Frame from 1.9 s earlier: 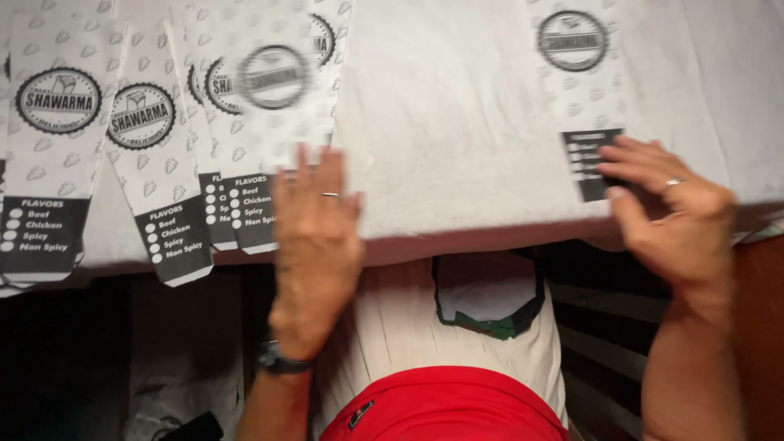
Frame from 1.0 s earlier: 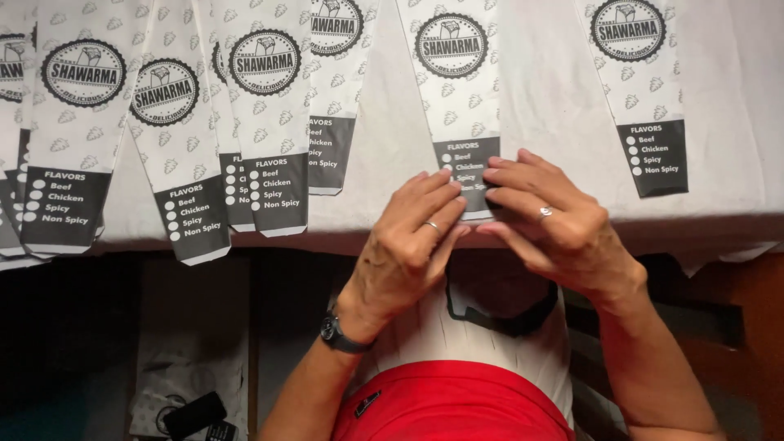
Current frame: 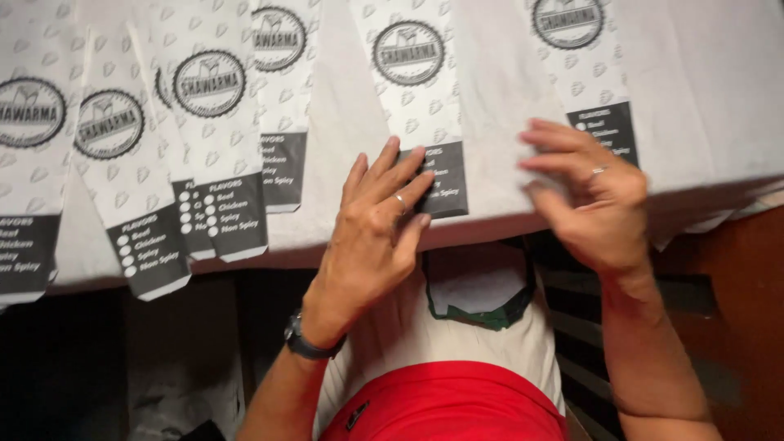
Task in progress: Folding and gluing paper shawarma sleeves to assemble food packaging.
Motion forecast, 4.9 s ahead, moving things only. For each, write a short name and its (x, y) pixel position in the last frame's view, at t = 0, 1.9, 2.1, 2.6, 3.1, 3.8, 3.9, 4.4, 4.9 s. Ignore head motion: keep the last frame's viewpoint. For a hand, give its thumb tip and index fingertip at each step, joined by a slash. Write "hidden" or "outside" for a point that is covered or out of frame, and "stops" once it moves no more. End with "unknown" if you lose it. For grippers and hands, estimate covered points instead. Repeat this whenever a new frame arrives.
shawarma paper sleeve: (586, 64) (747, 58) stops
shawarma paper sleeve: (419, 98) (681, 60) (691, 64) stops
shawarma paper sleeve: (222, 129) (226, 131) (358, 122) (455, 96) (456, 95) (464, 95) (497, 91) (634, 69) (637, 66)
shawarma paper sleeve: (282, 88) (282, 88) (394, 102) (316, 111) stops
left hand: (421, 215)/(437, 176) (271, 171)/(280, 116) (386, 174)/(395, 114) (391, 176)/(411, 128) (470, 217)/(466, 207) (458, 215)/(472, 171) (492, 211)/(507, 168) (623, 186)/(645, 137) (401, 192)/(412, 151)
right hand: (526, 178)/(523, 168) (694, 155)/(697, 133) (513, 181)/(506, 157) (494, 201)/(495, 187) (495, 212)/(500, 206) (561, 186)/(552, 177) (659, 163)/(652, 152) (712, 165)/(711, 155) unknown

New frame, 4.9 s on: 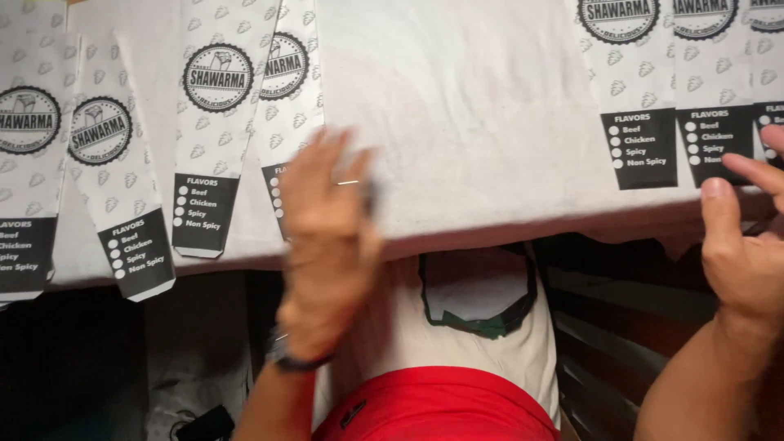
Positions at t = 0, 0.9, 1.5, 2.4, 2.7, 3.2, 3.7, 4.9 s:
shawarma paper sleeve: (292, 115) (393, 98) (410, 98) (480, 81) (544, 69) (560, 68) stops
shawarma paper sleeve: (212, 130) (212, 130) (212, 130) (212, 130) (212, 130) (212, 130) (212, 130) (386, 100)
left hand: (373, 195)/(382, 154) (414, 230)/(417, 188) (417, 224)/(413, 216) (481, 204)/(495, 170) (545, 190)/(569, 151) (549, 188)/(576, 152) (555, 186)/(580, 149) (422, 156)/(387, 131)

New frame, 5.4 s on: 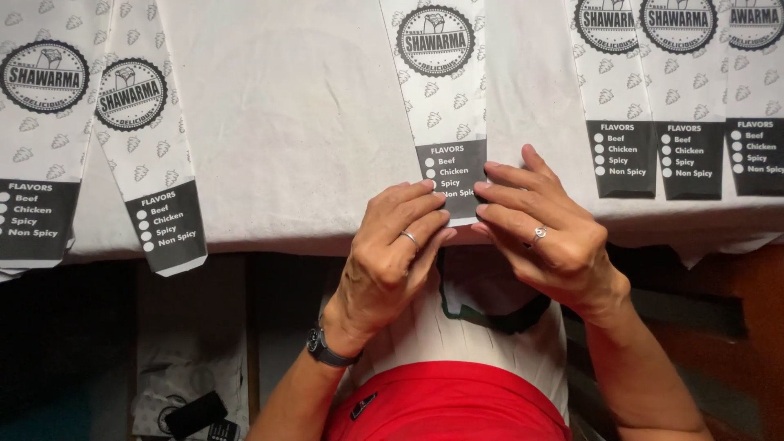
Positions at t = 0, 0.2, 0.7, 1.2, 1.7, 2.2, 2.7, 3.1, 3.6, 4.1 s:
shawarma paper sleeve: (443, 93) (442, 91) (445, 91) (551, 71) stops
shawarma paper sleeve: (146, 142) (146, 142) (146, 142) (146, 142) (146, 142) (402, 97) (478, 81) (486, 79) (489, 78) (481, 81)
left hand: (451, 226)/(446, 214) (447, 213)/(442, 214) (436, 210)/(452, 175) (531, 198)/(558, 154) (287, 183)/(306, 133) (381, 204)/(434, 111) (515, 156)/(501, 121) (479, 220)/(476, 209) (482, 215)/(480, 207) (481, 205)/(481, 204)
right hand: (476, 225)/(482, 212) (475, 212)/(481, 212) (532, 200)/(518, 196) (618, 181)/(616, 171) (640, 181)/(637, 171) (554, 182)/(550, 173) (548, 180)/(543, 170) (498, 223)/(506, 207) (506, 217)/(513, 205) (509, 203)/(517, 206)

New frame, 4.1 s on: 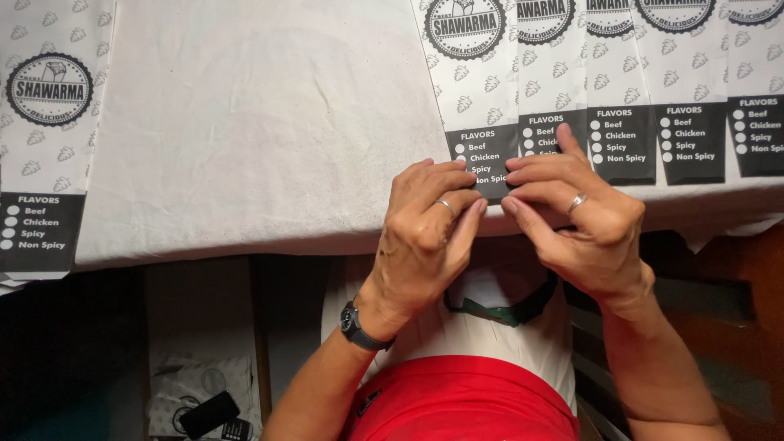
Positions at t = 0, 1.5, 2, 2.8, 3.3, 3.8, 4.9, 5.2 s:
shawarma paper sleeve: (473, 77) (483, 89) stops
shawarma paper sleeve: (44, 142) (410, 90) (404, 92) (397, 97) (400, 98) (400, 98) (400, 98) (411, 94)
shawarma paper sleeve: hidden (30, 115) (30, 115) (30, 115) (143, 124) (331, 104) (334, 109) (332, 111)
left hand: (478, 199)/(478, 198) (435, 145)/(407, 109) (416, 229)/(407, 206) (372, 203)/(386, 195) (246, 191)/(189, 156) (373, 188)/(367, 149) (347, 214)/(346, 210) (275, 211)/(295, 191)
right hand: (506, 196)/(514, 199) (518, 205)/(492, 190) (435, 225)/(439, 209) (443, 209)/(437, 207) (452, 210)/(424, 199) (453, 211)/(425, 199) (369, 216)/(378, 223) (372, 217)/(367, 215)

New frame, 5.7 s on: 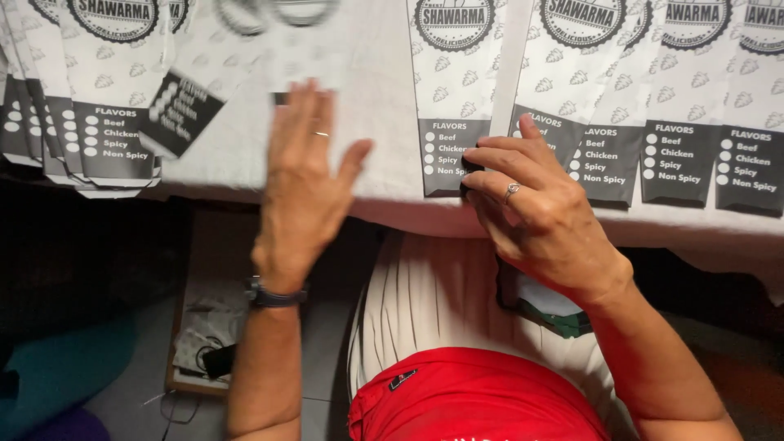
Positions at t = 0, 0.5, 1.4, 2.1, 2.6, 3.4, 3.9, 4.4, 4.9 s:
shawarma paper sleeve: (564, 67) (549, 65) (542, 68) stops
shawarma paper sleeve: (304, 51) (380, 59) (393, 64) (383, 70) (388, 69) (395, 72) stops
shawarma paper sleeve: (220, 49) (241, 48) (241, 48) (241, 48) (241, 48) (328, 66) (321, 62) (321, 69) (325, 67)
left hand: (368, 144)/(323, 85) (433, 163)/(428, 110) (399, 176)/(390, 148) (376, 188)/(374, 185) (294, 159)/(315, 131) (320, 146)/(326, 113) (317, 174)/(310, 157) (311, 184)/(309, 175) (250, 155)/(262, 144)
right hand: (471, 190)/(465, 182) (520, 177)/(523, 154) (457, 187)/(461, 172) (401, 189)/(405, 190) (413, 182)/(401, 180) (428, 186)/(390, 175) (372, 191)/(355, 176) (328, 184)/(337, 189) (349, 176)/(332, 172)

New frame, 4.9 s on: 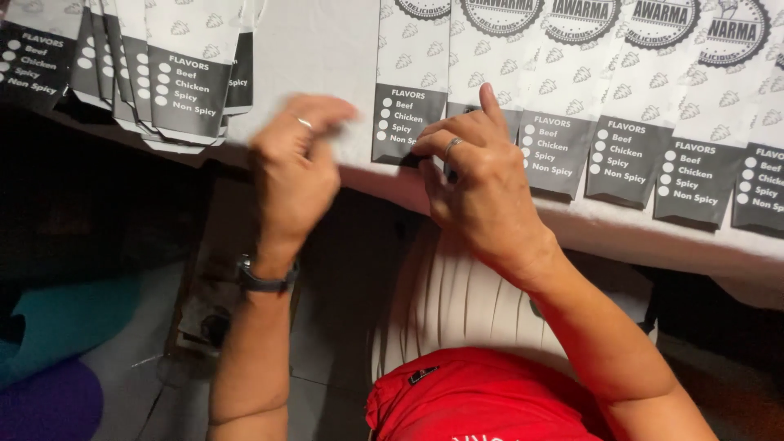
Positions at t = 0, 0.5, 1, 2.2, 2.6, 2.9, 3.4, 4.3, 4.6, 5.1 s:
shawarma paper sleeve: (196, 25) (347, 46) stops
shawarma paper sleeve: hidden (174, 28) (174, 28) (174, 28) (149, 27) (198, 29) (289, 45) (281, 46) (283, 43) (286, 49)
left hand: (331, 125)/(348, 115) (381, 127)/(362, 75) (336, 153)/(327, 131) (297, 140)/(316, 127) (215, 82)/(174, 32) (216, 62)/(198, 47) (281, 118)/(291, 72) (260, 122)/(260, 115) (263, 143)/(259, 131) (266, 135)/(253, 132)
right hand: (425, 160)/(413, 153) (435, 158)/(412, 156) (424, 161)/(398, 149) (375, 145)/(350, 145) (377, 149)/(338, 141) (380, 153)/(341, 144) (383, 157)/(339, 144) (367, 151)/(315, 140) (283, 141)/(285, 140) (280, 132)/(294, 143)

